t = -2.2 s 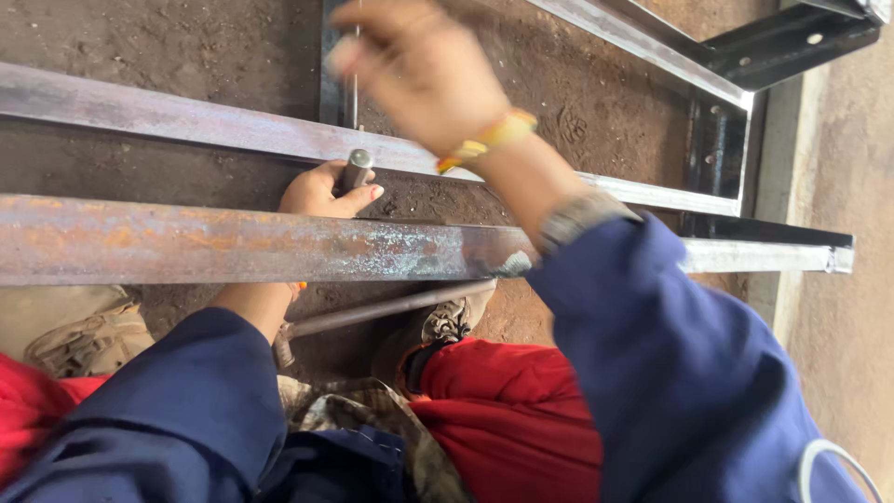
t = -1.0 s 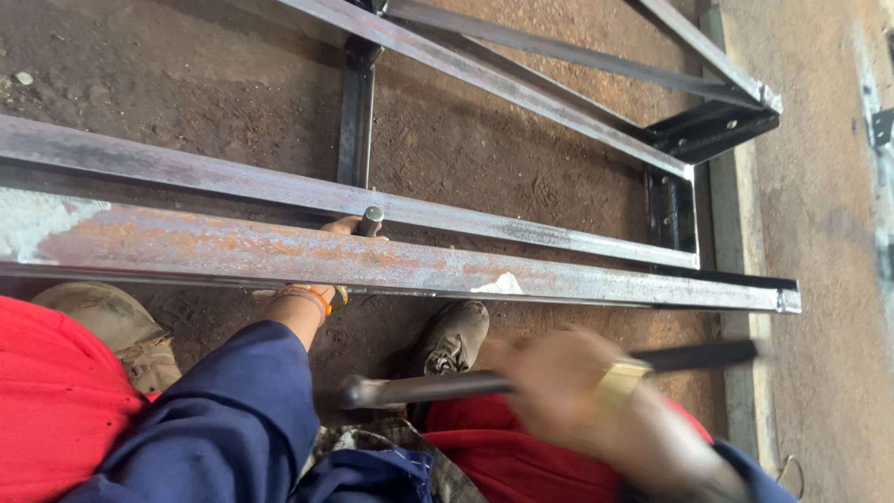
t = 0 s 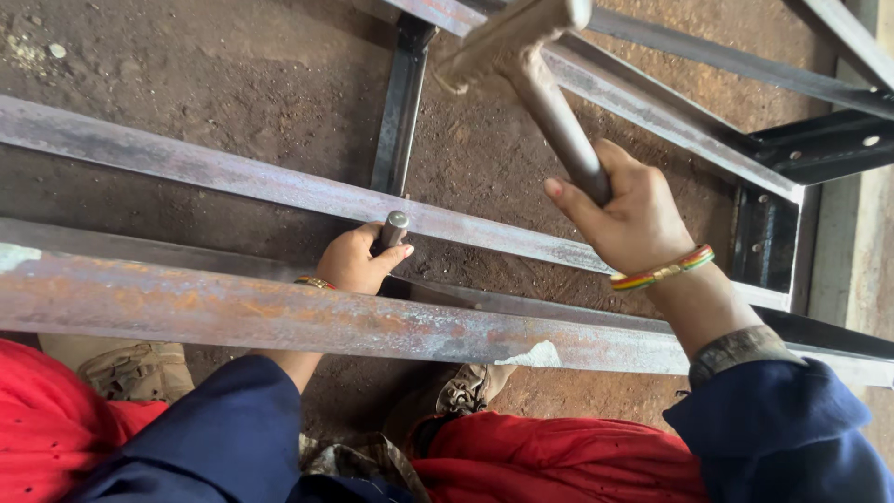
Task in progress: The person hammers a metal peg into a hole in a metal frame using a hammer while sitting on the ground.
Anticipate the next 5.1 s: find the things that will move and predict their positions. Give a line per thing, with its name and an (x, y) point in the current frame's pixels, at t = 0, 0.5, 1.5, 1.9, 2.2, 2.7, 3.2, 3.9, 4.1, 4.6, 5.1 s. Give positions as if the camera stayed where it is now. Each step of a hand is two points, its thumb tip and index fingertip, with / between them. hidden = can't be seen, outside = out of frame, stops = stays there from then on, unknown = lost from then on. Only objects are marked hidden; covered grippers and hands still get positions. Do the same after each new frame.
metal hammer with steel handle: (562, 129) (528, 152) (579, 135) (558, 149) (539, 163) (522, 173) (565, 142) (508, 215) (544, 165) (580, 140) (527, 197)
steel peg (chisel): (393, 233) (390, 233) (397, 223) (398, 234) (397, 233) (404, 240) (407, 240) (401, 238) (400, 240) (412, 242) (411, 242)
right hand: (544, 196)/(571, 198) (521, 207)/(532, 192) (551, 186)/(585, 191) (542, 207)/(567, 210) (532, 204)/(550, 203) (522, 210)/(550, 210) (545, 195)/(570, 195) (528, 230)/(545, 226) (536, 207)/(558, 210) (546, 193)/(572, 200) (532, 227)/(550, 227)

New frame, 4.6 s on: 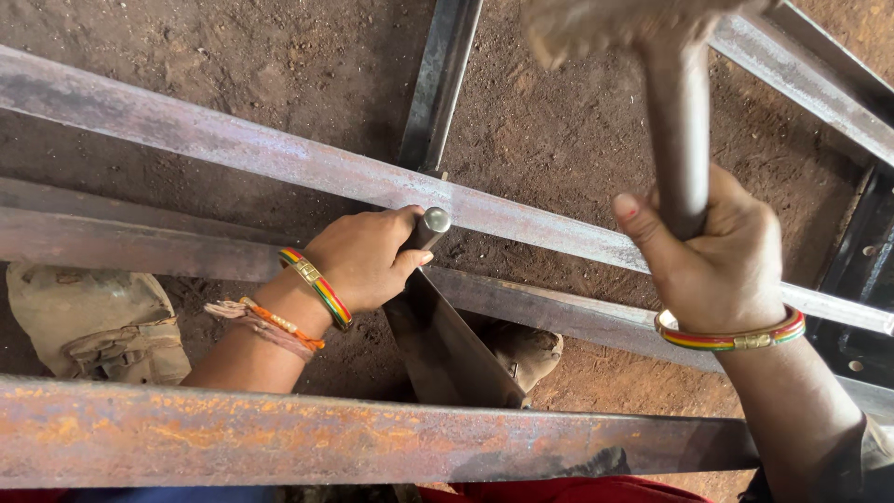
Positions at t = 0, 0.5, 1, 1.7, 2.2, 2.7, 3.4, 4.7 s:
metal hammer with steel handle: (679, 140) (582, 199) (548, 216) (675, 142) (659, 177) (564, 223) (739, 151) (665, 145)
left hand: (426, 253)/(417, 231) (425, 254)/(416, 232) (434, 261)/(438, 223) (436, 256)/(427, 236) (434, 259)/(432, 233) (427, 259)/(414, 239) (420, 253)/(418, 223) (427, 245)/(409, 222)
right hand: (612, 207)/(645, 219) (581, 239)/(605, 242) (578, 242)/(599, 244) (619, 196)/(650, 207) (610, 226)/(637, 234) (590, 246)/(612, 247) (635, 207)/(664, 226) (612, 196)/(645, 194)

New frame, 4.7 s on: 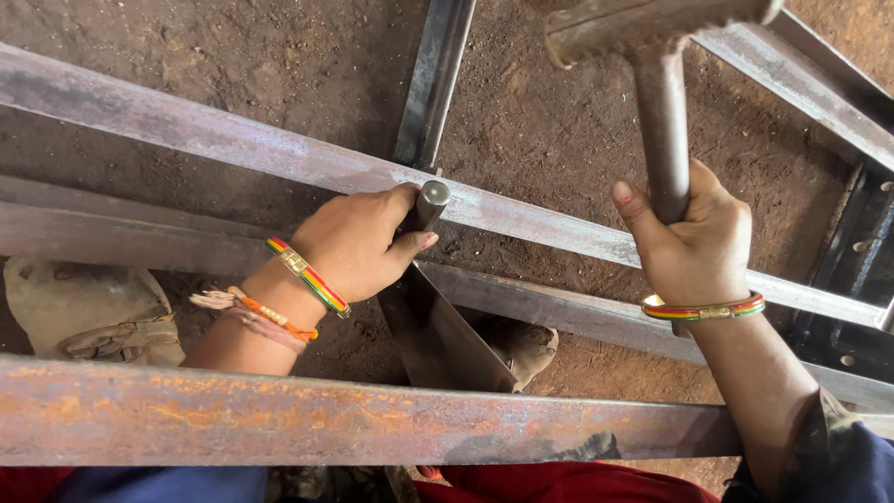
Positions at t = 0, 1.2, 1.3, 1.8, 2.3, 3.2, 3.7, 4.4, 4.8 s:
metal hammer with steel handle: (665, 140) (630, 184) (555, 206) (569, 190) (635, 120) (641, 148) (595, 122) (499, 199) (643, 85)
steel peg (chisel): (425, 211) (426, 228) (425, 230) (419, 225) (368, 209) (366, 213) (354, 213) (367, 213) (354, 212)
left hand: (427, 240)/(408, 217) (423, 250)/(417, 228) (425, 250)/(419, 221) (419, 249)/(411, 223) (393, 203)/(345, 182) (386, 211)/(368, 191) (375, 207)/(354, 195) (391, 209)/(369, 198) (374, 202)/(353, 193)
right hand: (612, 190)/(644, 189) (591, 221)/(618, 234) (584, 233)/(613, 236) (583, 222)/(613, 222) (601, 184)/(640, 196) (597, 197)/(641, 203) (577, 193)/(616, 190) (527, 228)/(568, 207) (601, 163)/(651, 171)

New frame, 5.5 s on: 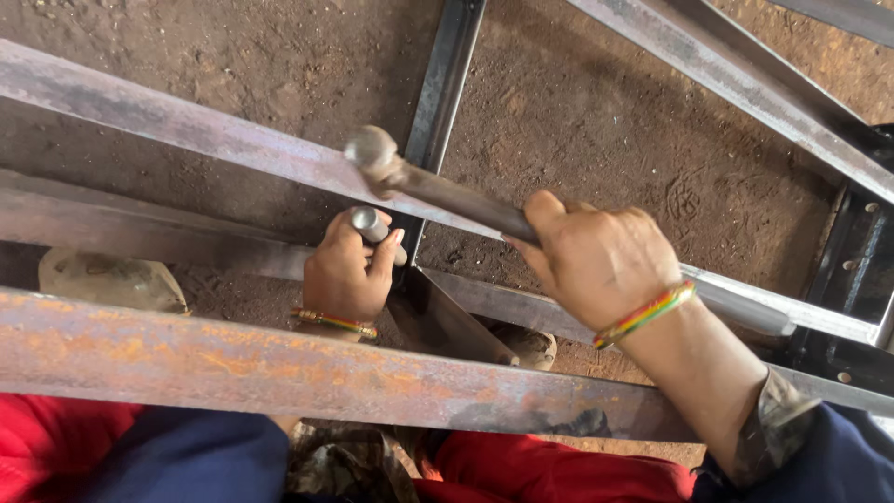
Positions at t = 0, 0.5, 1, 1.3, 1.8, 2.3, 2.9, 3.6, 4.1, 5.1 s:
metal hammer with steel handle: (496, 214) (656, 107) (633, 119) (632, 118) (522, 222) (627, 115) (533, 172) (589, 133) (490, 210) (564, 134)
steel peg (chisel): (379, 233) (371, 221) (367, 225) (363, 218) (374, 218) stops
left hand: (400, 229)/(382, 221) (392, 213)/(379, 209) (385, 214)/(374, 210) (380, 211)/(366, 205) (394, 212)/(376, 204) (383, 211)/(370, 203) (389, 211)/(373, 204) (382, 207)/(372, 199) (393, 204)/(380, 201) (389, 211)/(381, 197)
right hand: (516, 231)/(559, 222) (609, 168)/(650, 184) (595, 189)/(644, 190) (593, 188)/(640, 188) (526, 247)/(564, 223) (586, 185)/(635, 184) (541, 222)/(586, 206) (573, 197)/(612, 205) (509, 234)/(546, 220) (551, 202)/(604, 194)

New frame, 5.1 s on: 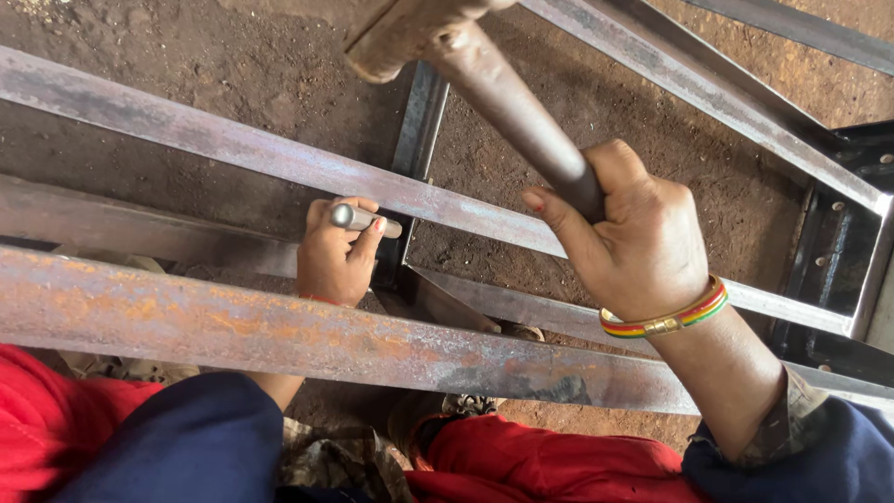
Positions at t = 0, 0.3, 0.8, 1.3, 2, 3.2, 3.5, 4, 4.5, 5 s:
metal hammer with steel handle: (538, 137) (469, 185) (543, 127) (514, 147) (502, 151) (481, 158) (445, 214) (471, 204) (515, 124) (497, 207)
steel peg (chisel): (365, 221) (367, 220) (356, 213) (353, 216) (346, 211) (356, 217) stops
left hand: (383, 218)/(375, 206) (381, 221)/(374, 208) (364, 205)/(357, 200) (359, 207)/(352, 202) (348, 202)/(339, 196) (365, 213)/(354, 206) (375, 215)/(361, 201) (361, 213)/(350, 205) (377, 217)/(368, 207) (372, 215)/(360, 203)
right hand: (529, 198)/(577, 189) (489, 221)/(535, 214) (534, 186)/(578, 180) (518, 201)/(564, 191) (508, 209)/(551, 196) (493, 211)/(541, 194) (478, 229)/(498, 211) (506, 217)/(529, 208) (514, 184)/(556, 176) (518, 228)/(543, 210)

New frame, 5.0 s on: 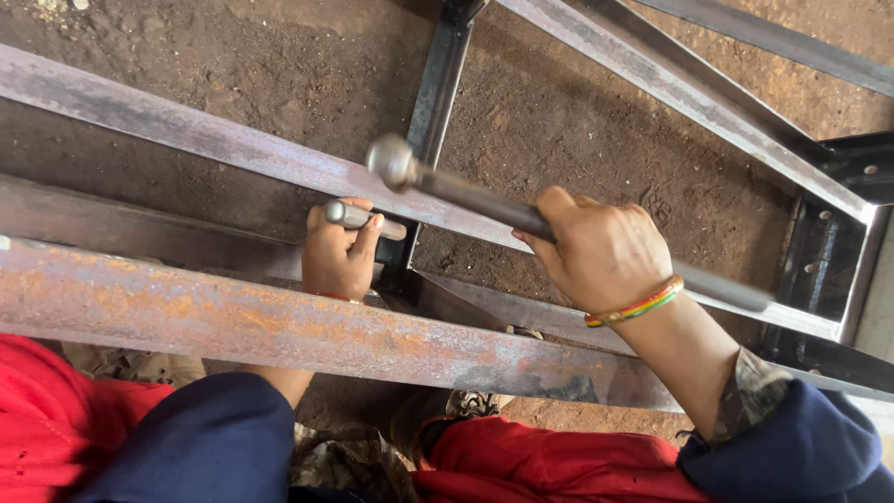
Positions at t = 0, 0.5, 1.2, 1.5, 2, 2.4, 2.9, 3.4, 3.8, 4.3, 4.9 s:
metal hammer with steel handle: (503, 211) (721, 158) (720, 391) (393, 458) (386, 421) (384, 418) (363, 432) (348, 421) (348, 414) (356, 408) (372, 399)
steel peg (chisel): (365, 221) (353, 228) hidden hidden hidden (308, 233) (354, 256) (332, 254) (332, 251) stops
left hand: (379, 218)/(367, 207) (361, 223)/(348, 215) (356, 223)/(348, 212) (349, 215)/(344, 204) (337, 219)/(346, 228) (332, 220)/(327, 219) (366, 265)/(347, 239) (357, 245)/(335, 232) (335, 255)/(332, 256) (319, 235)/(310, 247) (345, 240)/(339, 240)
right hand: (523, 231)/(547, 214) (669, 240)/(711, 245) (608, 465)/(624, 468) (399, 491)/(441, 476) (382, 467)/(420, 445) (377, 459)/(414, 440) (359, 479)/(398, 453) (346, 468)/(386, 444) (345, 461)/(387, 438) (352, 454)/(394, 433) (364, 444)/(406, 424)

